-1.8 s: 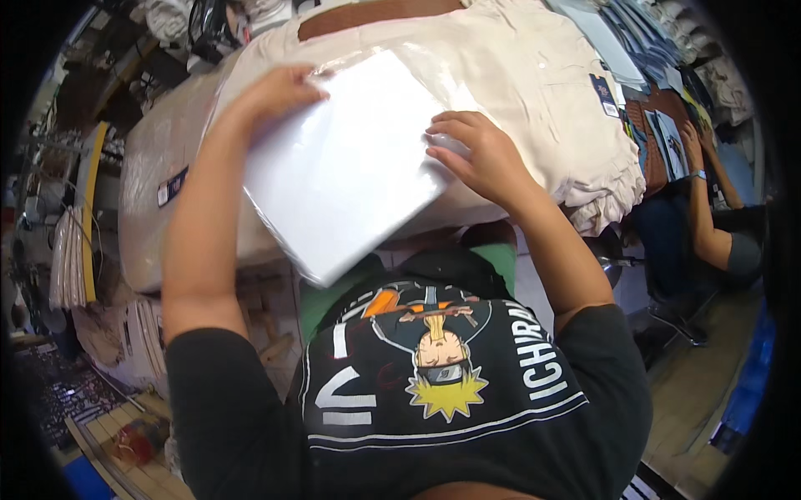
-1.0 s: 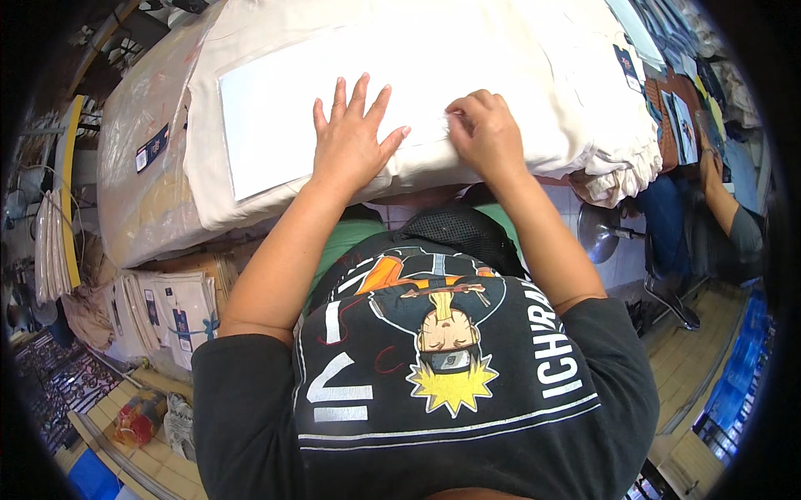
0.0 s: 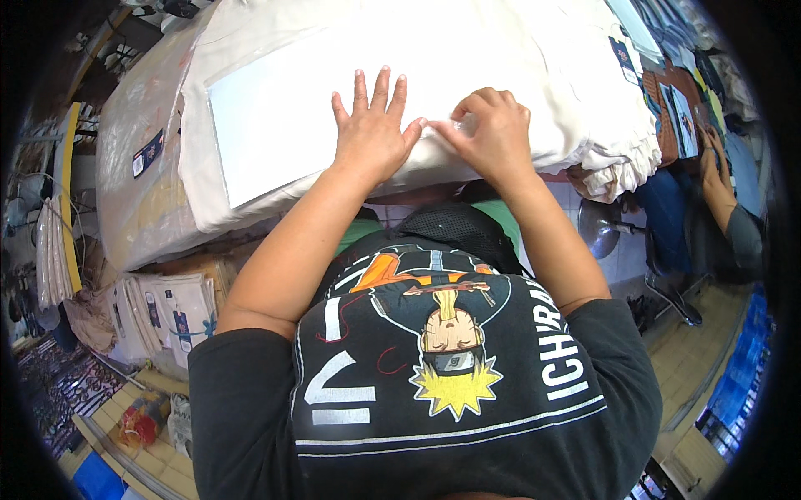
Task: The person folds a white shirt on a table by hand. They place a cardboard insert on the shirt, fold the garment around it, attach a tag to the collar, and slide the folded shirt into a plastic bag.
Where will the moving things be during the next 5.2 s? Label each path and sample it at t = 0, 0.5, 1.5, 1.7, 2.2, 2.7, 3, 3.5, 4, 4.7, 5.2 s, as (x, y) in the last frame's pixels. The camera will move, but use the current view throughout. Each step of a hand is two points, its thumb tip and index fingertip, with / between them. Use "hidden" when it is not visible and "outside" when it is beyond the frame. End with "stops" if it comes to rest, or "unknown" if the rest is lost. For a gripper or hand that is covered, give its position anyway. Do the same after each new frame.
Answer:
white and grey cardboard insert: (319, 107) (319, 107) (319, 107) (319, 107) (319, 107) (319, 107) (325, 105) (438, 44) (445, 39) (396, 42) (395, 40)
clear plastic bag: (344, 104) (347, 103) (355, 103) (356, 96) (363, 96) (336, 99) (343, 100) (266, 67) (204, 203) (146, 325) (161, 314)
right hand: (451, 119)/(464, 116) (448, 122)/(454, 119) (468, 46)/(478, 58) (459, 29)/(471, 20) (477, 21)/(480, 29) (413, 50)/(410, 53) (394, 63)/(396, 62) (513, 39)/(514, 46) (505, 15)/(509, 1) (405, 40)/(399, 24) (373, 68)/(366, 55)

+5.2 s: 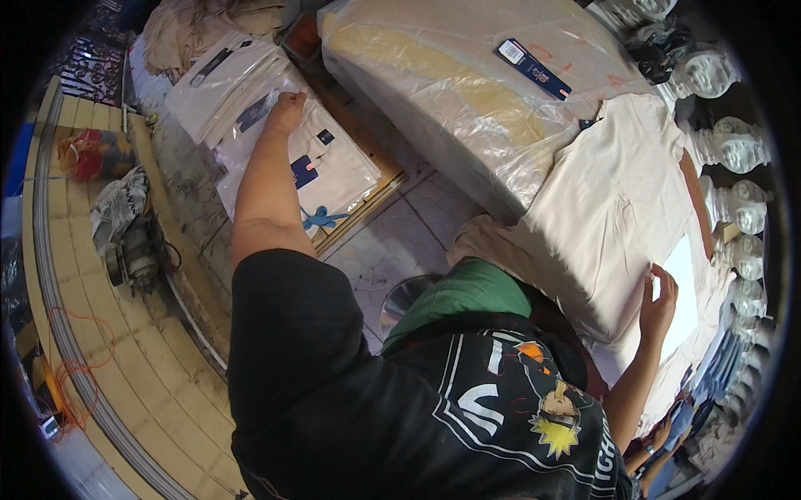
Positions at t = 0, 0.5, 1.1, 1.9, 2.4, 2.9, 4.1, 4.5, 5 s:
white and grey cardboard insert: (676, 297) (676, 297) (676, 297) (678, 304) (673, 292) (676, 293) (625, 226) (622, 210) (609, 200)
left hand: (303, 88)/(296, 99) (302, 89)/(294, 103) (245, 81)/(221, 79) (444, 65)/(440, 42) (552, 105)/(546, 76) (470, 91)/(470, 77) (568, 171)/(558, 143) (566, 159)/(558, 139) (542, 145)/(530, 124)
right hand: (651, 278)/(656, 267) (650, 279)/(655, 268) (653, 281)/(659, 271) (651, 336)/(669, 320) (649, 343)/(661, 315) (652, 339)/(660, 315) (654, 279)/(643, 293) (652, 263)/(645, 268) (651, 257)/(646, 261)

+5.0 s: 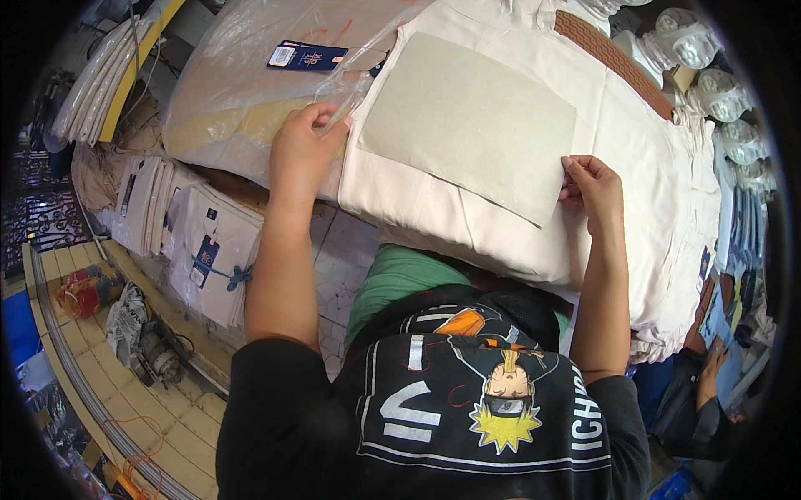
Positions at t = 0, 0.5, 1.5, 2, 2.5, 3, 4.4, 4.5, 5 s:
left hand: (345, 123)/(332, 110) (348, 134)/(338, 116) (500, 158)/(484, 101) (496, 140)/(477, 92) (493, 138)/(471, 89) unknown
right hand: (566, 157)/(565, 163) (567, 153)/(565, 160) (566, 156)/(568, 157) (562, 154)/(568, 145) (559, 157)/(566, 145) (557, 158)/(564, 147) (621, 201)/(623, 189) (632, 251)/(629, 244) (593, 345)/(599, 349)

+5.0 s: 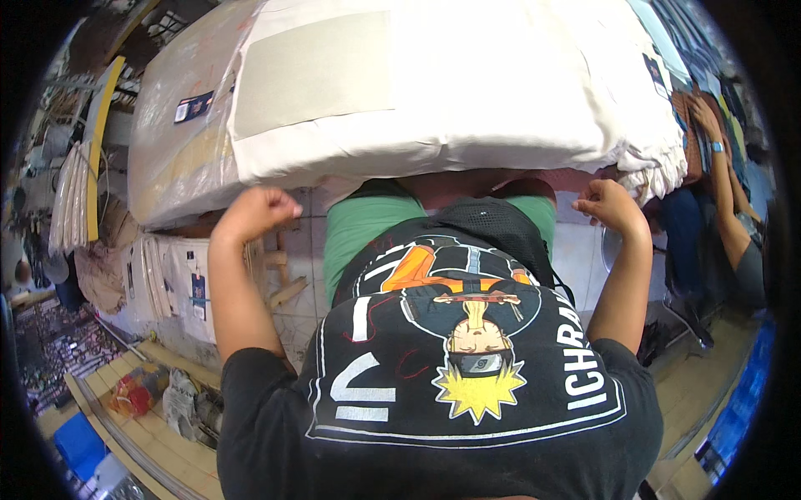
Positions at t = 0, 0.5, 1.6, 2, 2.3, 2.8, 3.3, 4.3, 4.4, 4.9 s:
off-white long-sleeved shirt: (419, 72) (419, 72) (419, 72) (419, 72) (419, 72) (425, 72) (420, 89) (427, 45) (427, 45) (437, 49)
left hand: (297, 210)/(289, 208) (220, 156)/(216, 146) (244, 148)/(236, 146) (258, 185)/(256, 187) (302, 220)/(288, 207) (287, 202)/(292, 201) (298, 250)/(301, 242) (266, 85)/(252, 73) (298, 56)/(290, 38) (365, 53)/(360, 38)
right hand: (577, 206)/(588, 208) (420, 111)/(419, 89) (396, 85)/(401, 76) (452, 94)/(463, 100) (566, 200)/(581, 207) (584, 161)/(590, 164) (602, 181)/(603, 193) (605, 69)/(610, 60) (597, 54)/(604, 51) (603, 41)/(605, 46)

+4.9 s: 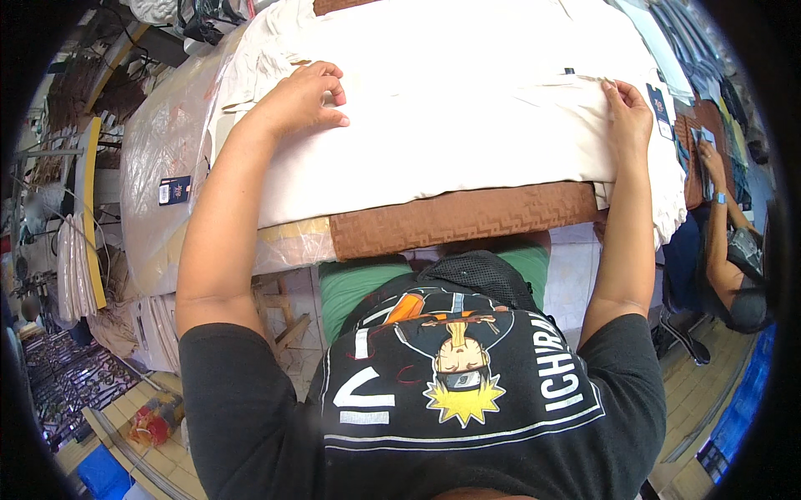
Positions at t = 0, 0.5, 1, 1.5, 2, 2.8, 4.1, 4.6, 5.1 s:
off-white long-sleeved shirt: (419, 102) (420, 103) (417, 95) (417, 95) (417, 95) (417, 95) (400, 85) (368, 97) (368, 104)
left hand: (339, 122)/(332, 103) (336, 110)/(339, 89) (343, 101)/(346, 69) (375, 141)/(367, 104) (232, 204)/(218, 200) (192, 329)/(171, 349) (242, 159)/(221, 139) (254, 154)/(228, 133) (263, 119)/(254, 106)
right hand: (605, 81)/(607, 83) (606, 79)/(608, 81) (636, 125)/(639, 124) (607, 131)/(618, 118) (381, 149)/(363, 127) (352, 104)/(335, 92) (260, 99)/(262, 80) outside outside

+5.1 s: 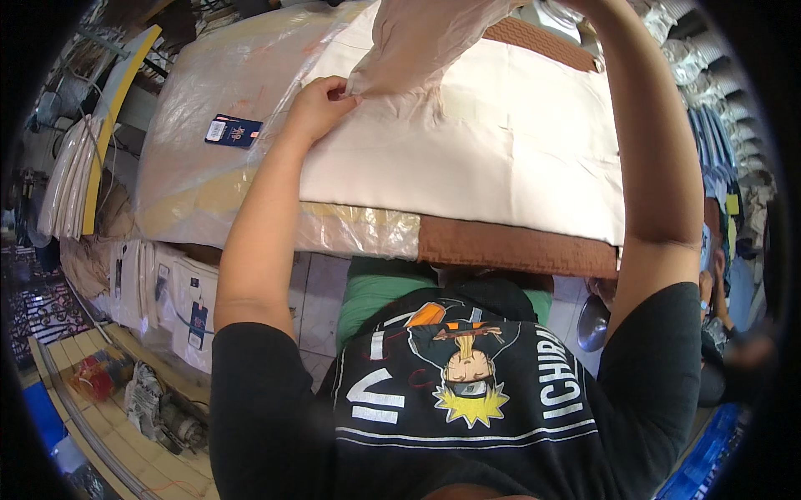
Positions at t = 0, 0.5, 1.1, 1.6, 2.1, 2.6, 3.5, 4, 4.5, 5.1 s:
off-white long-sleeved shirt: (469, 131) (479, 140) (475, 140) (484, 139) (481, 149) (489, 152) (459, 154) (463, 154) (451, 152) (451, 152)
left hand: (359, 102)/(349, 85) (341, 153)/(348, 144) (393, 100)/(382, 92) (379, 8)/(354, 9) (380, 11)/(358, 7) outside/(410, 2) (256, 203)/(251, 172) (251, 209)/(247, 190) (364, 99)/(357, 71) (228, 125)/(226, 115)
right hand: outside (581, 179)/(574, 167) (552, 146)/(559, 142) (612, 124)/(609, 111) (614, 96)/(608, 86) (616, 92)/(618, 93) (633, 205)/(632, 196) (636, 222)/(634, 212) (601, 161)/(611, 139) (594, 158)/(611, 135)

